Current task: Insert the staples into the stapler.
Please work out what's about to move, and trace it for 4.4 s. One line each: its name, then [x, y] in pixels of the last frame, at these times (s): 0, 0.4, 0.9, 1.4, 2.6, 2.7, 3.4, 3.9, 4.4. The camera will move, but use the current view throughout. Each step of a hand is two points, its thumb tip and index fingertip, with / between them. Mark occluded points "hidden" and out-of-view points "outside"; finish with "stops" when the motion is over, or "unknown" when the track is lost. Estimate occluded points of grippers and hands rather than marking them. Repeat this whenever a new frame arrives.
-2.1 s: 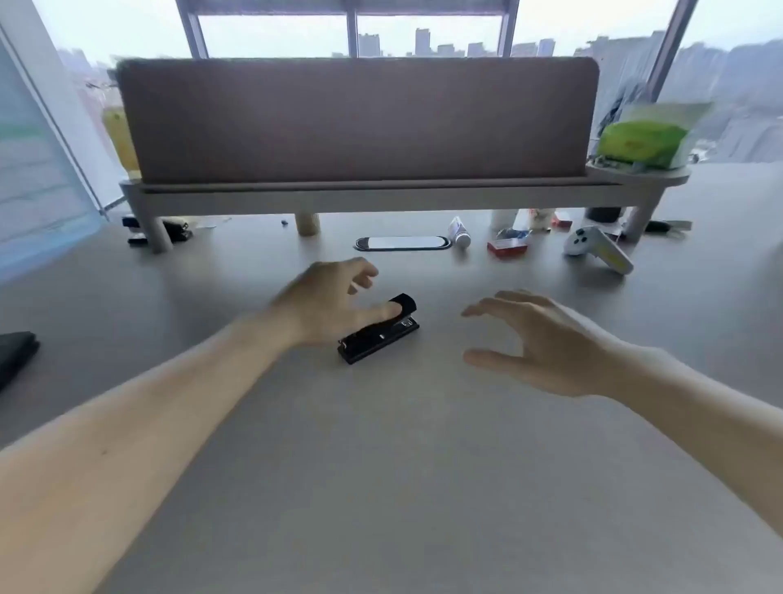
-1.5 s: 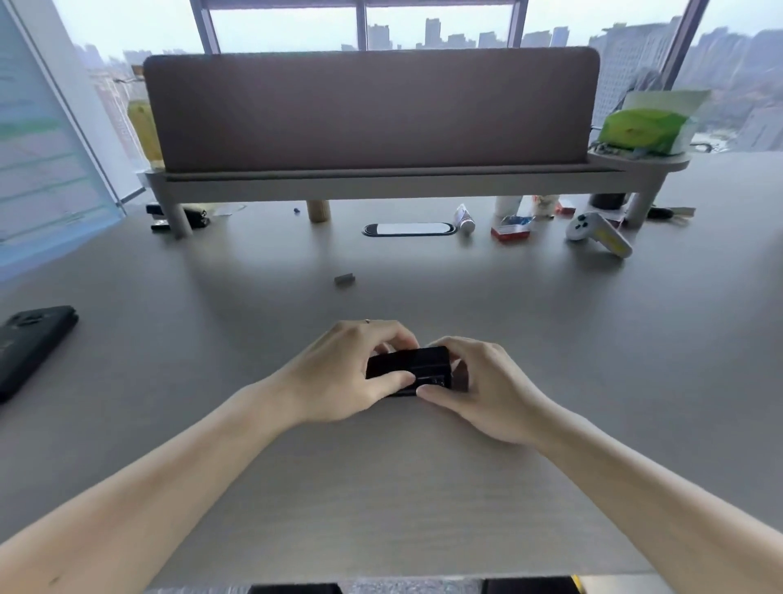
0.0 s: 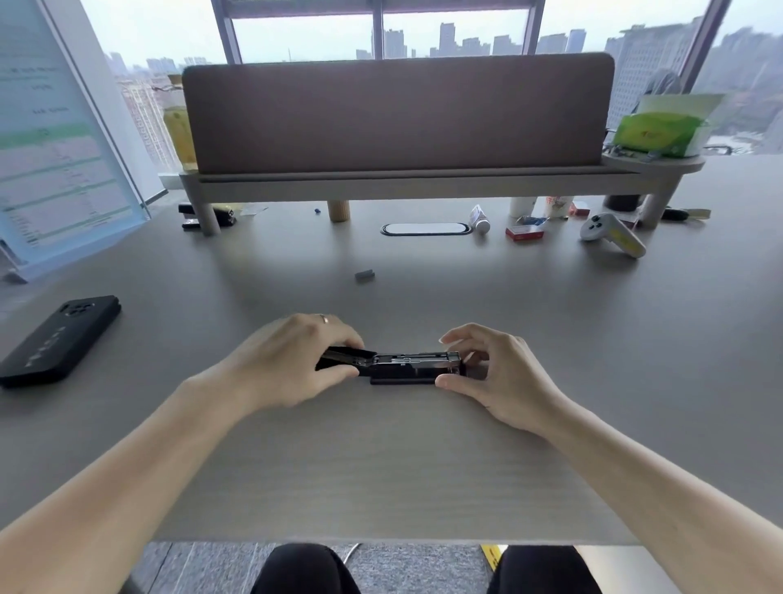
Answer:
small gray strip of staples: [365, 276] [365, 276] [365, 276] [372, 271] [424, 319] [424, 320] [434, 341] [437, 351] [437, 354]
left hand: [356, 365]/[364, 348] [359, 373]/[367, 359] [367, 288]/[355, 272] [362, 272]/[366, 266] [420, 308]/[422, 320] [421, 314]/[423, 323] [423, 350]/[424, 340] [422, 357]/[426, 349] [424, 358]/[431, 351]
right hand: [435, 383]/[443, 346] [435, 381]/[443, 345] [451, 318]/[448, 307] [435, 323]/[436, 309] [431, 331]/[430, 324] [432, 332]/[430, 323] [440, 356]/[447, 343] [448, 363]/[457, 356] [447, 367]/[456, 361]

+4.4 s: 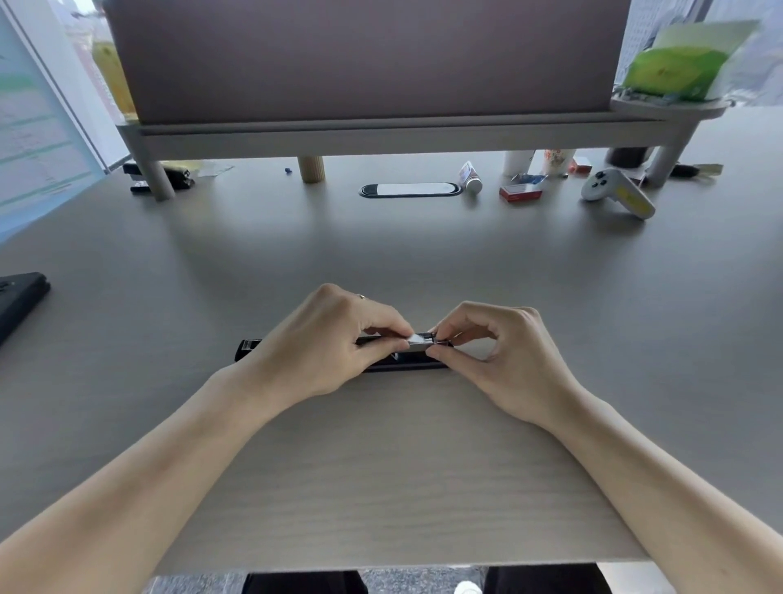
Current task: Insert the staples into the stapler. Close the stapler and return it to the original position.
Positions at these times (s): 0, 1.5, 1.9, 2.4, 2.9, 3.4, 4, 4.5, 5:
black stapler: [396, 358] [387, 353] [389, 343] [407, 339] [416, 342] [416, 344] [410, 342] [397, 343] [370, 302]
left hand: [405, 342]/[413, 334] [320, 344]/[341, 321] [401, 330]/[406, 291] [436, 346]/[432, 329] [431, 284]/[386, 337] [429, 284]/[389, 340] [433, 299]/[410, 316] [383, 357]/[367, 333] [356, 320]/[331, 301]
right hand: [433, 351]/[443, 344] [436, 352]/[445, 348] [434, 350]/[444, 347] [429, 351]/[454, 309] [428, 370]/[439, 298] [429, 371]/[440, 301] [427, 368]/[439, 304] [417, 369]/[429, 307] [429, 363]/[427, 295]

